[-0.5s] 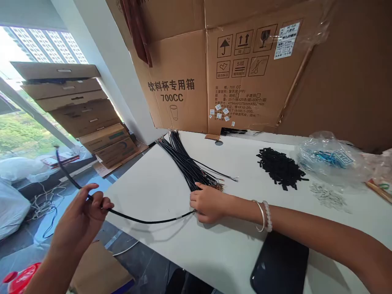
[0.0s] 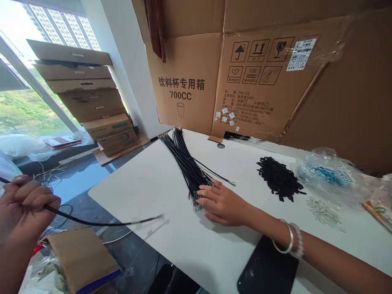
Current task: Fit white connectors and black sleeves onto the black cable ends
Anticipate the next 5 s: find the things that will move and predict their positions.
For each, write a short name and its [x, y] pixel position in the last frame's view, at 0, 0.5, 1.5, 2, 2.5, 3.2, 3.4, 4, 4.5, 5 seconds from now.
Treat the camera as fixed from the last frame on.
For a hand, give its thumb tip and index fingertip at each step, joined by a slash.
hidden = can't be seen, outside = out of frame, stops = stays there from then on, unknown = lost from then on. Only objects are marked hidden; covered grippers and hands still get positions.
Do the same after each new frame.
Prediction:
black cable: [138, 173] [169, 130] hidden hidden hidden [220, 153] [222, 159] stops
right hand: [205, 214]/[199, 205] [273, 207]/[249, 164] [231, 141]/[221, 148] [218, 184]/[214, 187] [220, 169]/[216, 171] [364, 125]/[344, 131] [325, 124]/[310, 132] [329, 134]/[319, 138] [342, 136]/[328, 138] [352, 137]/[337, 138]

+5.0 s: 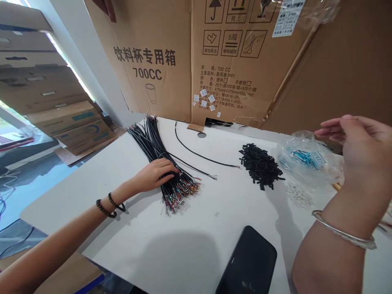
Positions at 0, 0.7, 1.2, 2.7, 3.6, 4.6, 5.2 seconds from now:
loose bundle of black cables: [159, 169] [160, 170] [159, 169] [157, 169] [158, 171] [156, 174] [152, 176]
left hand: [173, 176]/[177, 174] [168, 177]/[171, 178] [165, 171]/[167, 173] [147, 161]/[154, 161] [155, 173]/[164, 173] [155, 177]/[166, 178] [156, 185]/[161, 186]
right hand: [340, 124]/[324, 126] [344, 124]/[326, 125] [323, 122]/[308, 125] [311, 125]/[299, 128] [312, 125]/[298, 129] [248, 137]/[243, 145] [181, 171]/[184, 177]

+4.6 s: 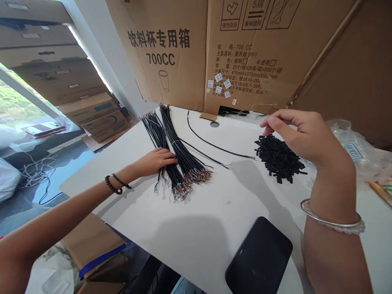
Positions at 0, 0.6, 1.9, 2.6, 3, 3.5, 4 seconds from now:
loose bundle of black cables: [168, 159] [164, 161] [146, 167] [145, 164] [145, 165] [146, 165] [144, 169]
left hand: [166, 162]/[177, 164] [168, 169]/[173, 171] [149, 172]/[154, 177] [170, 181]/[173, 183] [167, 186]/[168, 187] [168, 185]/[167, 187] [157, 191]/[150, 197]
right hand: [269, 121]/[262, 131] [193, 156]/[196, 163] [180, 176]/[178, 183] [186, 173]/[178, 177] [175, 182]/[174, 184] [170, 177]/[173, 179] [185, 187]/[189, 193]

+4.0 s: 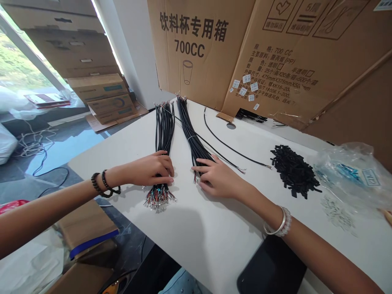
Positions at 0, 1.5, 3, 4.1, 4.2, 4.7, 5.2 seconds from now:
loose bundle of black cables: [162, 158] hidden hidden [155, 153] [156, 152] [162, 149] [162, 149]
black cable: [207, 143] [207, 143] outside hidden hidden [187, 169] [179, 150]
black cable: hidden hidden hidden [147, 186] [147, 179] [146, 172] [145, 171]
black cable: hidden hidden hidden [144, 188] [143, 182] [143, 174] [142, 173]
right hand: [201, 183]/[204, 190] outside/[353, 156] outside outside outside/[377, 45] [177, 138]/[176, 133] [182, 141]/[175, 126]

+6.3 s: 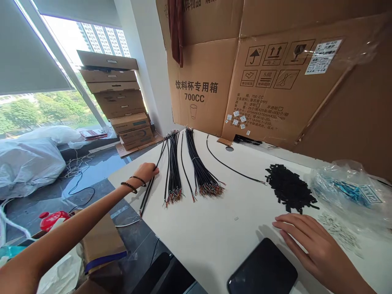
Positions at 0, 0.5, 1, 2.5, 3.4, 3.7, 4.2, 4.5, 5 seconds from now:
black cable: [154, 174] [156, 145] [167, 174] stops
black cable: [152, 175] [154, 145] [171, 156] outside outside outside [209, 281] [205, 252] [212, 270]
small white connector: [238, 219] [238, 219] [238, 219] [238, 219] [238, 219] [238, 219] [238, 219] [240, 207] [335, 221]
left hand: [160, 170]/[155, 171] [161, 139]/[154, 144] [179, 151]/[174, 155] [191, 222]/[202, 226] [203, 286]/[196, 272] outside [211, 255]/[211, 259] [201, 227]/[203, 226] [208, 233]/[211, 222]
right hand: [283, 237]/[274, 226] [298, 248]/[288, 235] [291, 250]/[281, 246] [315, 260]/[320, 287] outside outside [250, 215]/[246, 208] [236, 209]/[240, 207] [320, 222]/[326, 219]

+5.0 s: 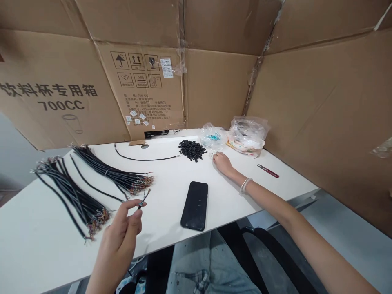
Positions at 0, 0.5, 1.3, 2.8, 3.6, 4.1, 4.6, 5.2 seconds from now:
black cable: [136, 211] [142, 212] [120, 250] [111, 259] [107, 263] [102, 279] [111, 277] [117, 265]
small black sleeve: hidden [204, 158] [180, 210] [127, 236] [121, 249] [121, 250] [129, 246] [133, 240]
left hand: [140, 211]/[143, 206] [141, 213]/[145, 199] [110, 242]/[138, 231] [108, 253]/[128, 262] [110, 255]/[129, 255] [116, 257]/[129, 252] [129, 249]/[138, 249] [136, 243]/[146, 241]
right hand: [211, 163]/[213, 160] [199, 160]/[202, 158] [179, 211]/[176, 212] [125, 235]/[130, 227] [125, 257]/[121, 252] [123, 261]/[121, 254] [134, 247]/[128, 246] [140, 238]/[126, 235]

